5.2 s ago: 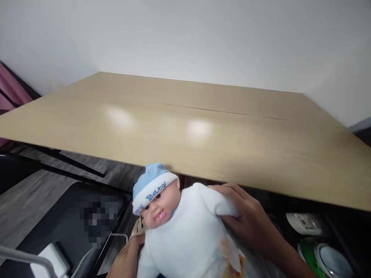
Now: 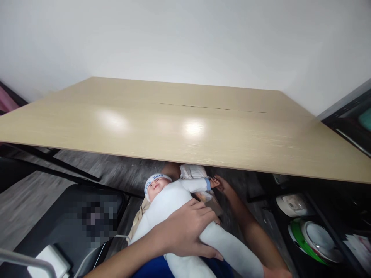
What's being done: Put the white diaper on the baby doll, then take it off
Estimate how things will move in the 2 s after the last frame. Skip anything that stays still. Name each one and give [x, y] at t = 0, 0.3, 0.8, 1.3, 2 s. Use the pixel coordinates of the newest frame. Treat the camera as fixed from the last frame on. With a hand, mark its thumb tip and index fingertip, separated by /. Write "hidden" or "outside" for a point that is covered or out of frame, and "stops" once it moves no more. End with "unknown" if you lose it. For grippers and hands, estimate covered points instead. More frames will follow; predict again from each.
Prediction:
baby doll in white outfit: [181, 220] [180, 221] [182, 232] [185, 243] [195, 148]
left hand: [225, 262]/[220, 229] [224, 274]/[221, 238] [151, 220]/[150, 208] [149, 238]/[147, 205] [169, 133]/[166, 131]

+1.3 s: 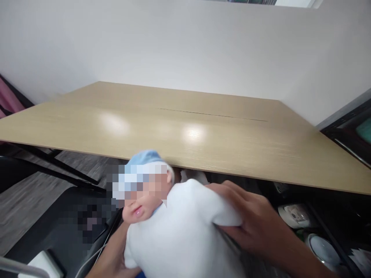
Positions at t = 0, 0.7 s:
baby doll in white outfit: [188, 251] [197, 154]
left hand: [150, 246]/[149, 210] [172, 138]/[169, 136]
right hand: [215, 210]/[203, 191] [222, 141]/[224, 139]

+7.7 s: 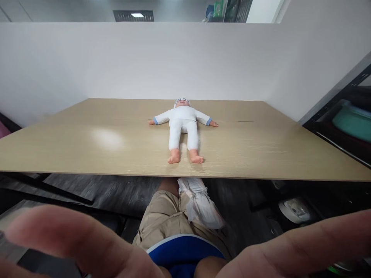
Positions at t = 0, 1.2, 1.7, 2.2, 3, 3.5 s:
white diaper with orange print: [198, 204] [198, 204] [199, 205] [191, 210] [190, 207] [185, 192]
right hand: outside [212, 211]/[209, 204] [200, 192]/[198, 193] [200, 228]/[205, 204] [183, 189]/[181, 172] [179, 185]/[176, 169]

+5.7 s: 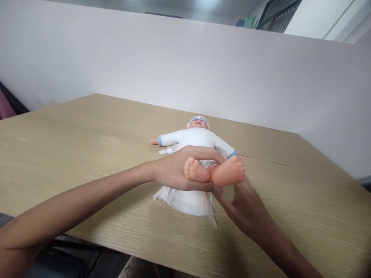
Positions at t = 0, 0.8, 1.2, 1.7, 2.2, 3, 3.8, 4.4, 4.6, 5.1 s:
white diaper with orange print: [187, 193] [187, 193] [187, 193] [193, 181] [197, 155] [199, 167] [197, 166] [197, 168] [196, 165] [191, 165]
left hand: [223, 193]/[232, 176] [160, 193]/[179, 193] [165, 201]/[177, 198] [176, 182]/[176, 179] [193, 134]/[191, 137] [214, 145]/[212, 142] [219, 166]/[218, 152] [210, 157]/[215, 140] [183, 149]/[186, 143] [169, 159]/[161, 160]

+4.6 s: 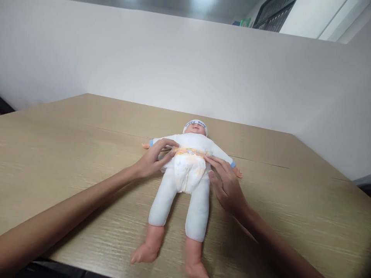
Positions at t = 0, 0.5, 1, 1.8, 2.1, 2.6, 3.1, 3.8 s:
left hand: [174, 152]/[178, 146] [161, 162]/[152, 164] [185, 142]/[182, 154] [171, 150]/[171, 150] [176, 201]/[169, 201] [183, 185]/[170, 188] [182, 183]/[172, 184] [183, 182]/[181, 180]
right hand: [210, 170]/[203, 158] [174, 155]/[176, 152] [176, 151]/[176, 140] [192, 163]/[187, 166] [194, 205]/[194, 210] [190, 192]/[193, 196] [191, 191]/[195, 187] [192, 187]/[195, 191]

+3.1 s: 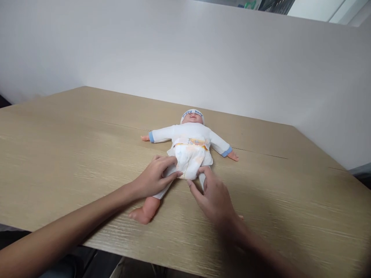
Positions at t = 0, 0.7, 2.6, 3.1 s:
baby doll in white outfit: [191, 144] [191, 144] outside outside
white diaper with orange print: [190, 158] [190, 159] outside outside
left hand: [183, 172]/[173, 173] [184, 171]/[183, 170] unknown
right hand: [192, 180]/[196, 176] [193, 175]/[196, 179] outside outside

